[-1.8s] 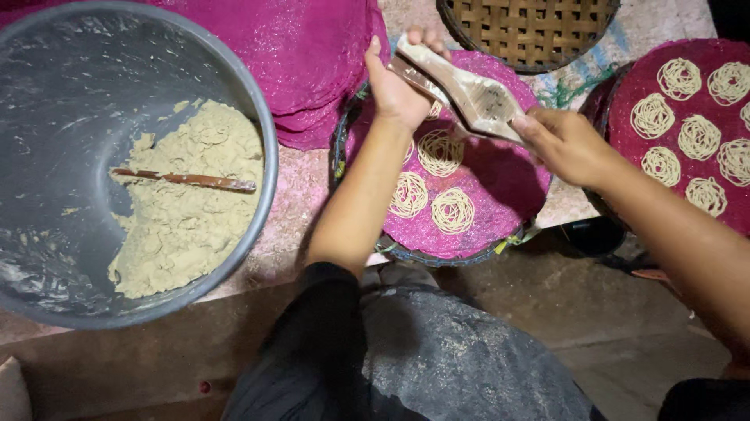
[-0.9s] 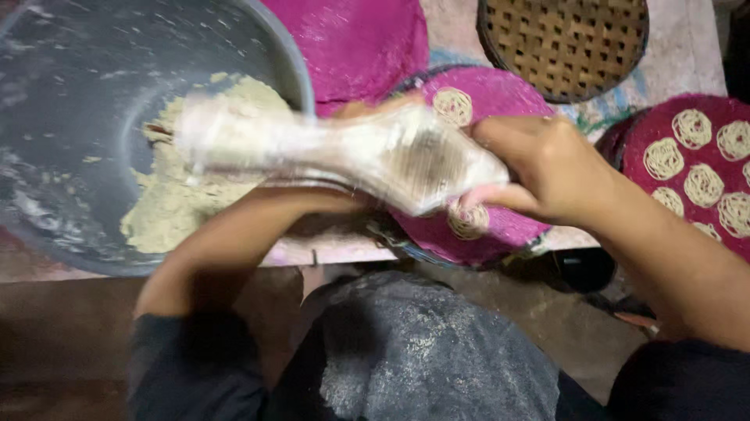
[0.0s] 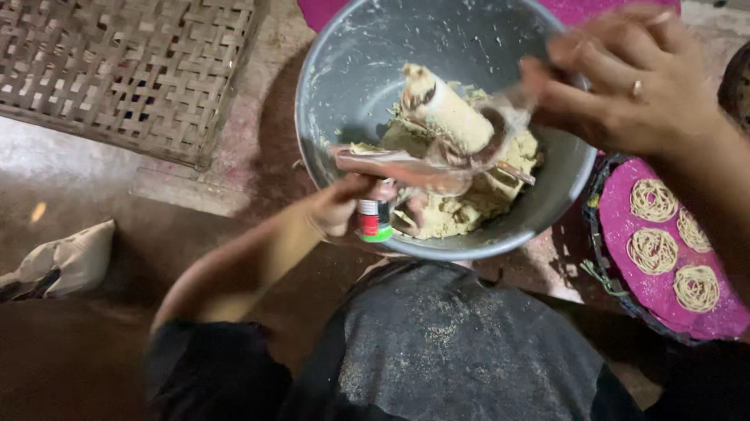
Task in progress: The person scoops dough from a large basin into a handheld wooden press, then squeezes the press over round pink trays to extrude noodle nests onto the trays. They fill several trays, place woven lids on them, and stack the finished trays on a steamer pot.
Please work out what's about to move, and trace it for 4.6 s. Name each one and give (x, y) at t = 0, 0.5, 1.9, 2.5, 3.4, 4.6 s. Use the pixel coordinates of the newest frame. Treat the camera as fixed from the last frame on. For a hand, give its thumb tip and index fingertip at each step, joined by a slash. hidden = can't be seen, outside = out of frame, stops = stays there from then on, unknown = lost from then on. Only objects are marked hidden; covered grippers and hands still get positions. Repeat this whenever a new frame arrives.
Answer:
wooden noodle press: (428, 152) (326, 135) (397, 121) (329, 73) (376, 123) (390, 131)
wooden spatula: (504, 170) (465, 131) (464, 127) (416, 144) (500, 127) (444, 177)
left hand: (387, 193)/(407, 190) (357, 136)/(343, 122) (399, 138)/(396, 97) (350, 86)/(307, 32) (377, 128)/(379, 100) (392, 149)/(384, 102)
right hand: (542, 110)/(543, 79) (495, 140)/(491, 136) (447, 133)/(438, 126) (430, 168)/(417, 135) (473, 131)/(460, 122) (539, 138)/(607, 51)

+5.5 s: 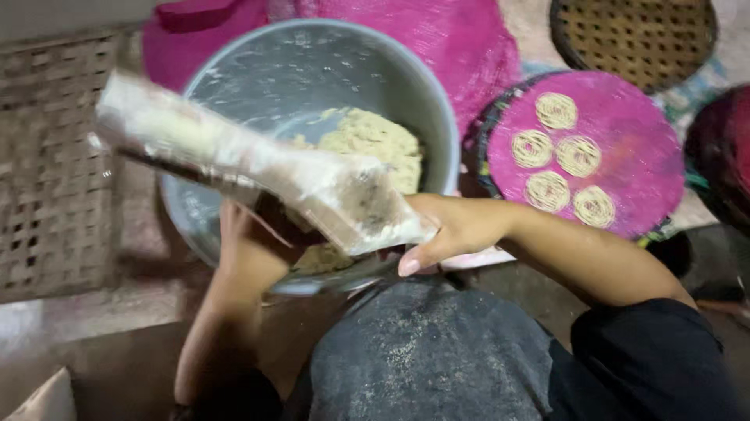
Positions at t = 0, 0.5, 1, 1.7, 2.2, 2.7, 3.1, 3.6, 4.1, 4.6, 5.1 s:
wooden noodle press: (334, 199) outside outside (649, 177) (649, 167) (650, 163) (644, 161) (705, 202) (685, 197) (683, 193) (670, 180)
round tray with dark wrapped rim: (580, 158) (572, 162) (552, 162) (606, 159) stops
pink mesh liner with noodle nests: (585, 156) (577, 160) (555, 162) (609, 159) stops
left hand: (317, 204)/(291, 160) (507, 241)/(467, 205) (454, 142)/(456, 121) (550, 118)/(571, 109) (549, 103)/(571, 105) (545, 101)/(577, 98) (544, 166)/(551, 167) (584, 115)/(654, 108) (585, 117)/(613, 134) (586, 112)/(615, 130) (582, 168)/(587, 182)
right hand: (416, 263)/(379, 216) outside/(740, 184) outside/(716, 207) (697, 195)/(674, 237) (699, 191)/(687, 220) (697, 183)/(683, 220) (704, 188)/(670, 206) (749, 216)/(699, 255) (733, 218)/(722, 259) (728, 214)/(714, 245) (721, 206)/(701, 221)

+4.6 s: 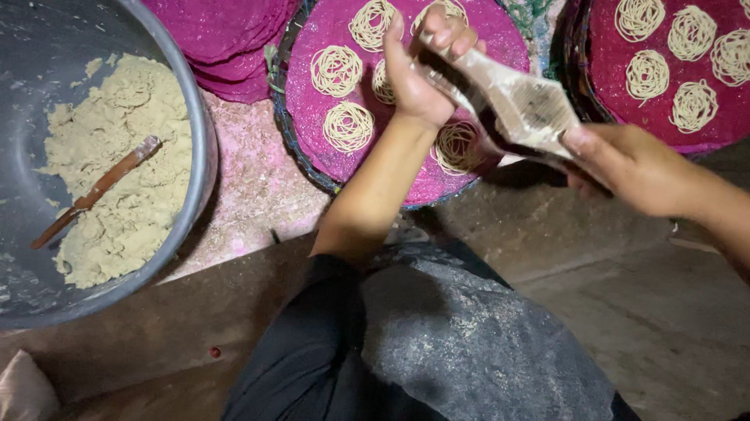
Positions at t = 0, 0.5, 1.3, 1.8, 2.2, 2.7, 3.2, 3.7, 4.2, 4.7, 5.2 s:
wooden noodle press: (521, 112) (526, 92) (510, 21) (512, 1) outside outside outside outside outside outside outside
left hand: (396, 7)/(430, 33) (448, 80)/(463, 94) outside outside outside (446, 36)/(453, 25) (440, 47)/(448, 24) outside outside outside outside
right hand: (573, 133)/(567, 169) (569, 124)/(557, 140) (540, 69)/(536, 105) (540, 57)/(538, 98) (559, 39)/(562, 74) (569, 32)/(564, 64) (624, 48)/(582, 72) outside/(584, 31) outside/(581, 16) outside/(596, 10) outside

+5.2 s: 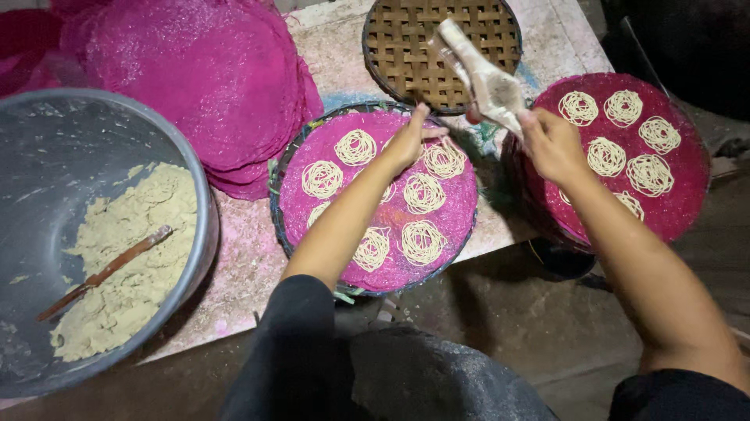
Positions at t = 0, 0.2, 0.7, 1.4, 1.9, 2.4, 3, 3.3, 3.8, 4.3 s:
wooden noodle press: (493, 91) (502, 80) (426, 67) (424, 65) (225, 122) stops
round tray with dark wrapped rim: (375, 199) (375, 199) (375, 199) (375, 199) (375, 199) (375, 199) (375, 199) (390, 181) (394, 183) (445, 57)
pink mesh liner with noodle nests: (379, 199) (379, 199) (379, 199) (379, 199) (379, 199) (379, 199) (379, 199) (390, 178) (395, 181) (446, 55)
round woven bamboo lid: (442, 47) (442, 47) (442, 47) (442, 47) (442, 47) (437, 36) (257, 133) (125, 212) outside outside
left hand: (433, 87)/(438, 94) (370, 141)/(369, 117) (275, 288)/(273, 268) (291, 241)/(278, 220) (259, 296)/(253, 278) (263, 290)/(263, 271) (212, 268)/(220, 229) (73, 377)/(90, 328) outside outside
right hand: (521, 114)/(523, 135) (522, 106)/(527, 128) (437, 77)/(446, 60) (427, 91)/(450, 73) (279, 55)/(307, 4) (480, 55)/(499, 54) (404, 163)/(392, 120) (478, 163)/(492, 141) (472, 226)/(465, 204) (483, 82)/(483, 68)

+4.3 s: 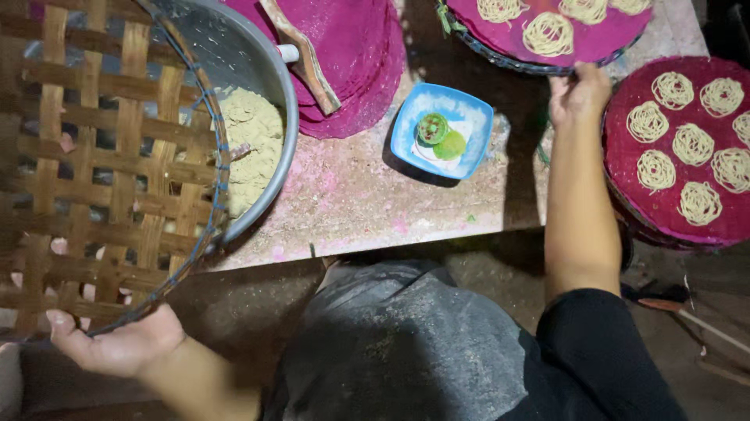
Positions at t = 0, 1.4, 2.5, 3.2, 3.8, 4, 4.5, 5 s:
large gray basin of dough: (223, 117) (223, 117) (187, 129) (85, 177) (2, 126) stops
round tray with dark wrapped rim: (545, 14) hidden hidden (464, 121) stops
pink mesh liner with noodle nests: (547, 12) hidden hidden (468, 119) stops
round woven bamboo lid: (70, 158) (256, 65) (441, 89) (528, 125) (569, 37) (626, 6) (691, 92) outside
left hand: (54, 316)/(40, 267) (162, 156)/(191, 137) (69, 190)/(52, 160) outside (5, 286)/outside (319, 153)/(309, 116) (359, 76)/(356, 11) (307, 1)/outside

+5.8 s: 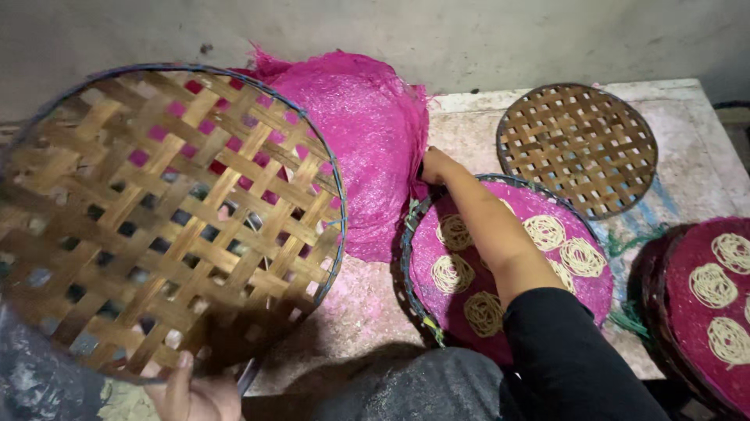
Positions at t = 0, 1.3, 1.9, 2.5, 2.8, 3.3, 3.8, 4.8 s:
round woven bamboo lid: (170, 222) (397, 224) (448, 219) (676, 254) outside outside outside outside
small purple cup: hidden (656, 336) (638, 332) hidden hidden hidden hidden hidden
left hand: (190, 350)/(134, 317) (384, 333)/(359, 284) (409, 352)/(372, 300) (560, 299)/(546, 270) (633, 295)/(616, 249) (664, 264)/(641, 231) (398, 256)/(388, 240) (420, 250)/(413, 240)
right hand: (407, 177)/(397, 167) (658, 358)/(691, 322) (707, 215)/(748, 190) outside outside outside (585, 303)/(595, 279) (577, 287)/(588, 289)

